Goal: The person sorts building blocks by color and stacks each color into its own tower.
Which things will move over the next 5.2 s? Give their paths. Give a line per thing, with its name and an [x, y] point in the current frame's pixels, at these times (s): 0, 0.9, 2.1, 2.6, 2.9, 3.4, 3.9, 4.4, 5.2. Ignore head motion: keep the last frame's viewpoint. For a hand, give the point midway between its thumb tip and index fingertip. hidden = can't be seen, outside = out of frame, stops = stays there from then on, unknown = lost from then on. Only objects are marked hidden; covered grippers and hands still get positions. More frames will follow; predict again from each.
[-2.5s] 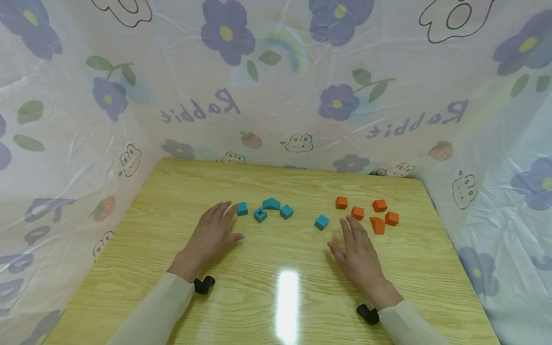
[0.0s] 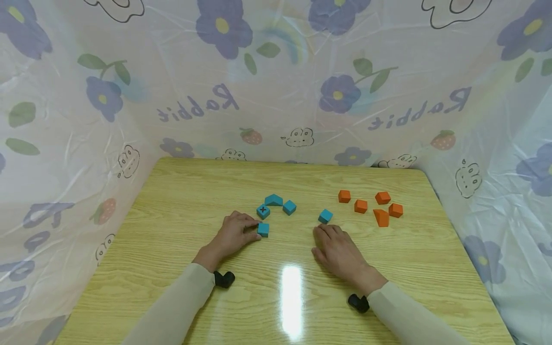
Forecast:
right hand: [317, 240] [318, 232] [320, 230] [317, 219] [312, 213] [301, 211] [298, 213] [296, 213] [300, 214]

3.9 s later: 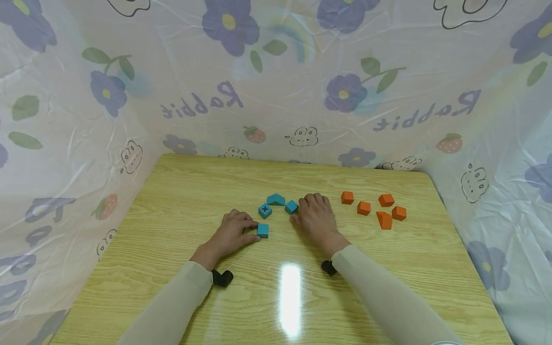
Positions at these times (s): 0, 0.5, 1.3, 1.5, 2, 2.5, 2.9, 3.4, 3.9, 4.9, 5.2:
plain blue cube: [263, 231] [263, 231] [265, 231] [266, 231] [268, 232] [274, 234] stops
plain blue cube: [292, 207] [292, 207] [295, 208] [297, 210] [299, 223] [293, 233] [288, 234] stops
left hand: [261, 233] [261, 233] [263, 234] [264, 234] [266, 234] [272, 235] stops
right hand: [301, 213] [298, 213] [303, 215] [305, 214] [306, 223] [300, 233] [296, 235] stops

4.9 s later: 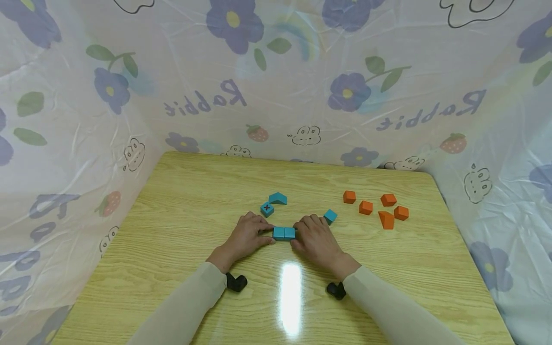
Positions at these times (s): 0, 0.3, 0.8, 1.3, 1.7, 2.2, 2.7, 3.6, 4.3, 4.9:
blue cube with a red X: [267, 210] [267, 210] [267, 210] [267, 210] [267, 210] [267, 210] [268, 209] [289, 212] stops
right hand: [296, 235] [297, 236] [297, 235] [297, 235] [296, 235] [292, 215] [275, 211] [294, 214] [299, 215] [299, 216]

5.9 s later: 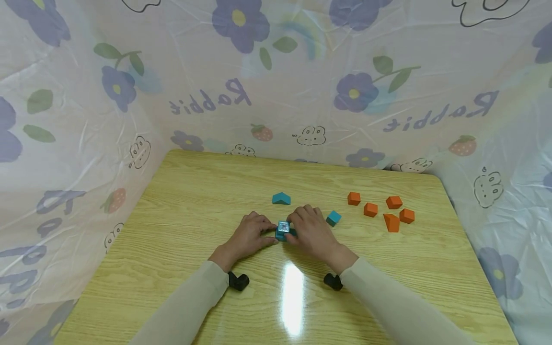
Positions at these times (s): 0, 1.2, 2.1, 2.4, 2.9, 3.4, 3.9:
right hand: [290, 230] [288, 232] [301, 222] [322, 217] [338, 220] stops

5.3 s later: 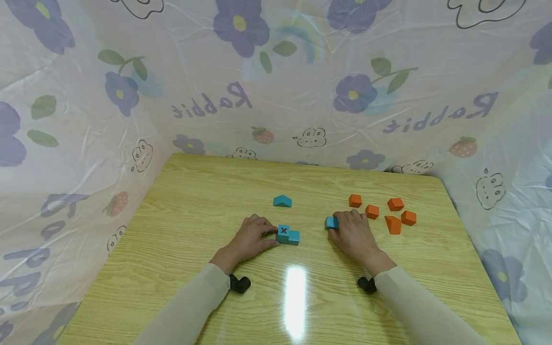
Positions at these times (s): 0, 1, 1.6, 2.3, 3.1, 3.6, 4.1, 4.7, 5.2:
plain blue cube: [331, 223] [318, 226] [300, 232] [295, 232] stops
right hand: [336, 225] [322, 229] [304, 234] [299, 235] [299, 235] [299, 220] [298, 203] [291, 201] [286, 201]

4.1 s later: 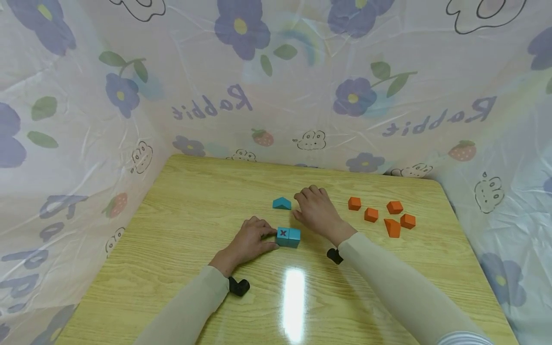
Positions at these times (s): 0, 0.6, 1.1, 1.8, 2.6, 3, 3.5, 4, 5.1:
blue triangular block: [282, 203] [281, 203] [279, 203] [279, 203] [289, 201] [292, 200] [295, 202] [293, 212] [285, 230]
right hand: [298, 206] [290, 203] [286, 203] [286, 204] [297, 202] [301, 201] [304, 203] [302, 214] [294, 231]

